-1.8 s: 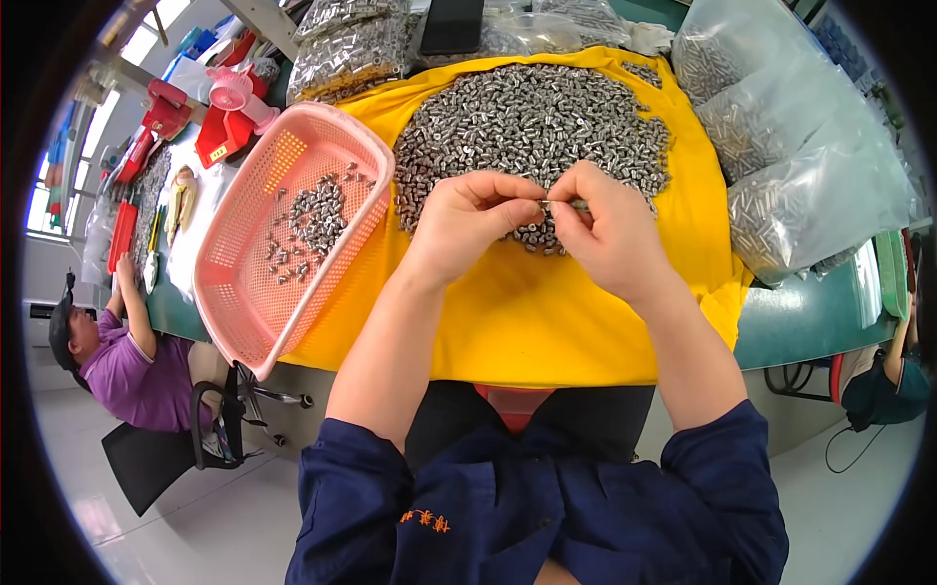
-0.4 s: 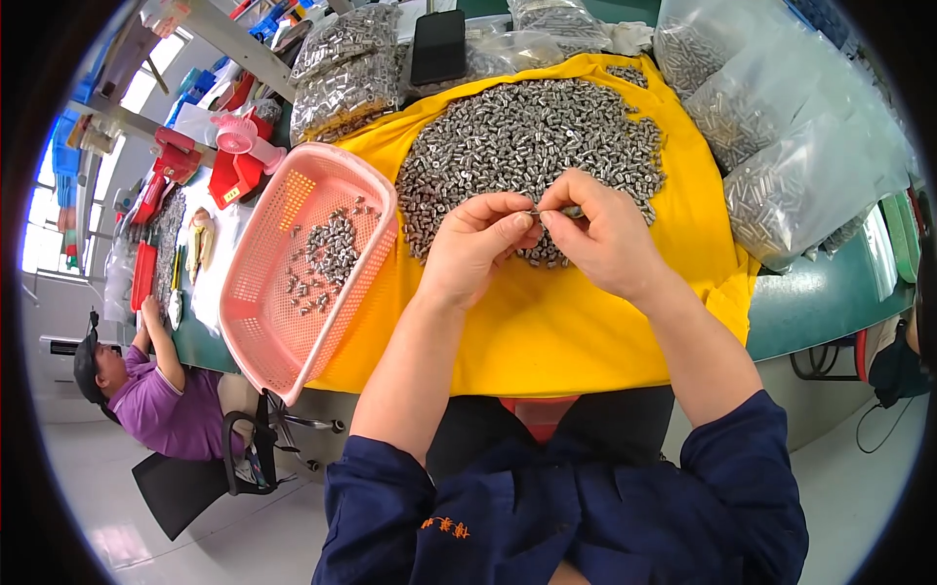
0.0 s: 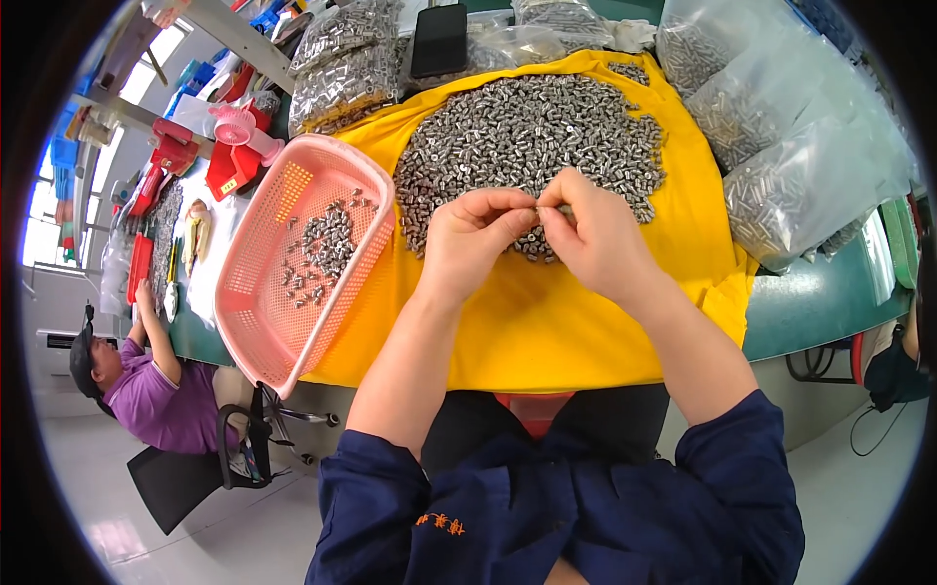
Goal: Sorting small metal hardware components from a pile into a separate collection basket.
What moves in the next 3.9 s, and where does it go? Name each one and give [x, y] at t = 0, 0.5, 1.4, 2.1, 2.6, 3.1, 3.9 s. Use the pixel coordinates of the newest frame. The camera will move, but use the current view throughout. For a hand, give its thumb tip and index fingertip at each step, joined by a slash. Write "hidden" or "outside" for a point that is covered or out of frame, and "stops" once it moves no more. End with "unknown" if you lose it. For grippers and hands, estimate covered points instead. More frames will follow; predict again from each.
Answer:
thin metal pin gauge: [556, 209] [593, 177] hidden hidden hidden hidden hidden
left hand: [529, 214]/[531, 198] [463, 250]/[463, 227] [203, 396]/[214, 413] [253, 408]/[275, 426] [266, 411]/[271, 425] [325, 466]/[317, 458] [433, 460]/[430, 458]
right hand: [552, 211]/[557, 210] [571, 180]/[573, 178] [569, 162]/[570, 161] [580, 169]/[579, 165] stops

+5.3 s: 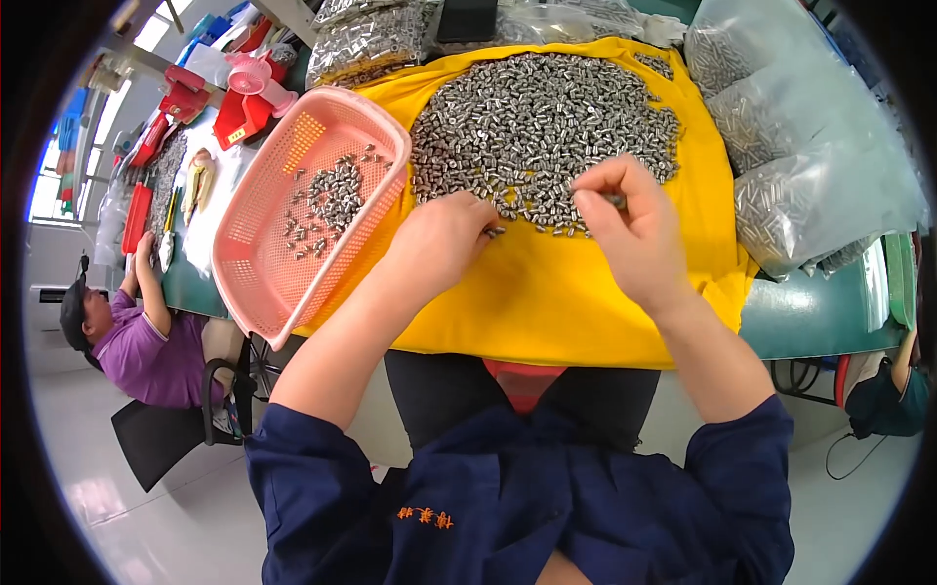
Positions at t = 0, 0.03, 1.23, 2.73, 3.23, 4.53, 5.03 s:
thin metal pin gauge: [603, 196] [603, 188] [584, 177] [584, 179] [580, 180] [593, 170] [575, 188]
small metal sleeve: [495, 230] [494, 228] [555, 172] [556, 176] [555, 178] hidden hidden
left hand: [484, 235]/[490, 221] [482, 233]/[488, 220] [541, 161]/[550, 164] [538, 174]/[549, 166] [542, 178]/[547, 168] [534, 187]/[528, 181] [530, 192]/[539, 179]
right hand: [582, 190]/[583, 181] [583, 186]/[583, 177] [574, 179]/[571, 175] [577, 178]/[577, 174] [572, 182]/[573, 179] [578, 172]/[579, 165] [563, 190]/[564, 182]

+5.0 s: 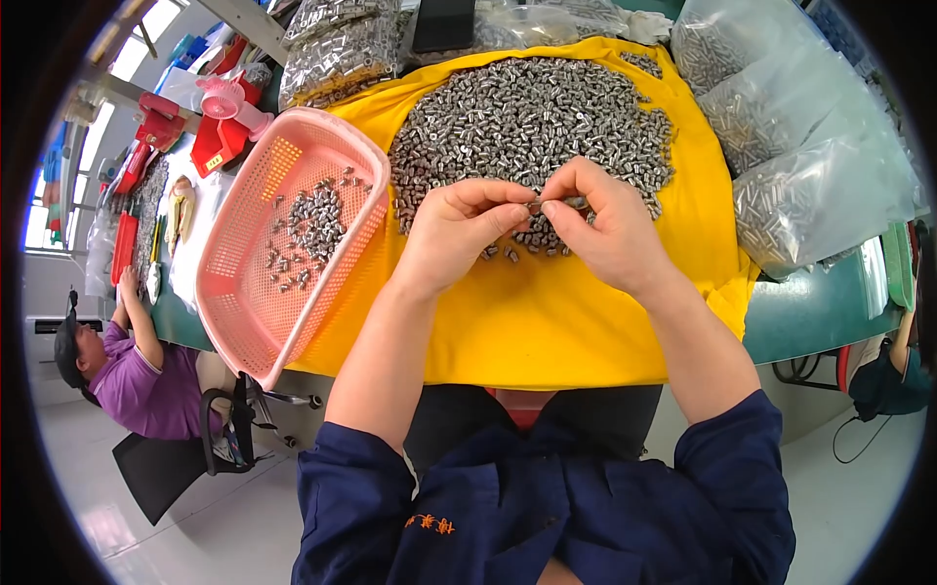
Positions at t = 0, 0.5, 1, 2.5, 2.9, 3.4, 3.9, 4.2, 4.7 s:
thin metal pin gauge: [565, 203] [549, 207] [563, 204] [558, 207] [561, 206] [562, 207] [561, 210] [547, 209] [557, 208]

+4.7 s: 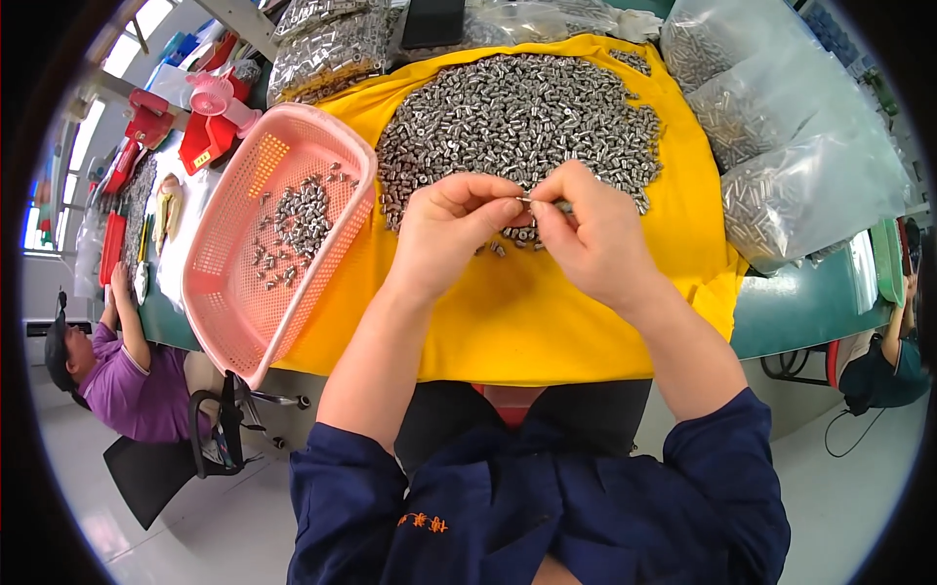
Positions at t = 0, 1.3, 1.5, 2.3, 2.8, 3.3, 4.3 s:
thin metal pin gauge: [546, 202] [538, 203] [612, 177] [619, 191] [624, 201] [541, 202] hidden
small metal sleeve: [521, 199] [516, 201] [485, 172] hidden hidden hidden hidden
small metal sleeve: hidden hidden hidden hidden [475, 244] [492, 216] [528, 198]
left hand: [506, 204]/[514, 190] [509, 205]/[513, 190] [476, 174]/[477, 163] [617, 32]/[612, 23] [462, 249]/[467, 233] [483, 228]/[483, 218] [515, 206]/[523, 193]
right hand: [545, 207]/[549, 201] [540, 209]/[544, 203] [597, 179]/[602, 172] [631, 236]/[638, 229] [603, 198]/[602, 189] [529, 206]/[530, 198] [542, 204]/[547, 203]

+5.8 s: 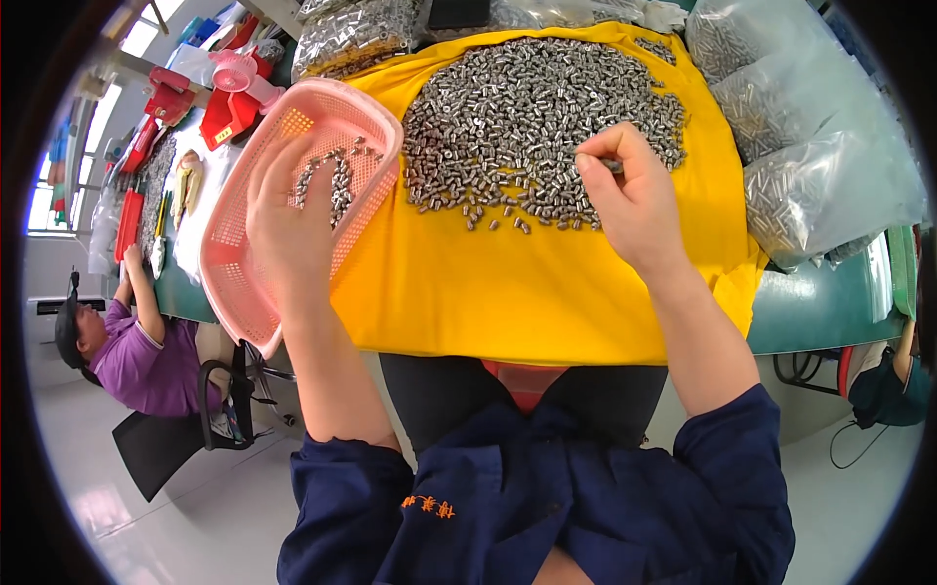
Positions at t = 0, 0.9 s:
thin metal pin gauge: [605, 162] [588, 173]
left hand: [329, 167]/[321, 149] [537, 174]/[539, 156]

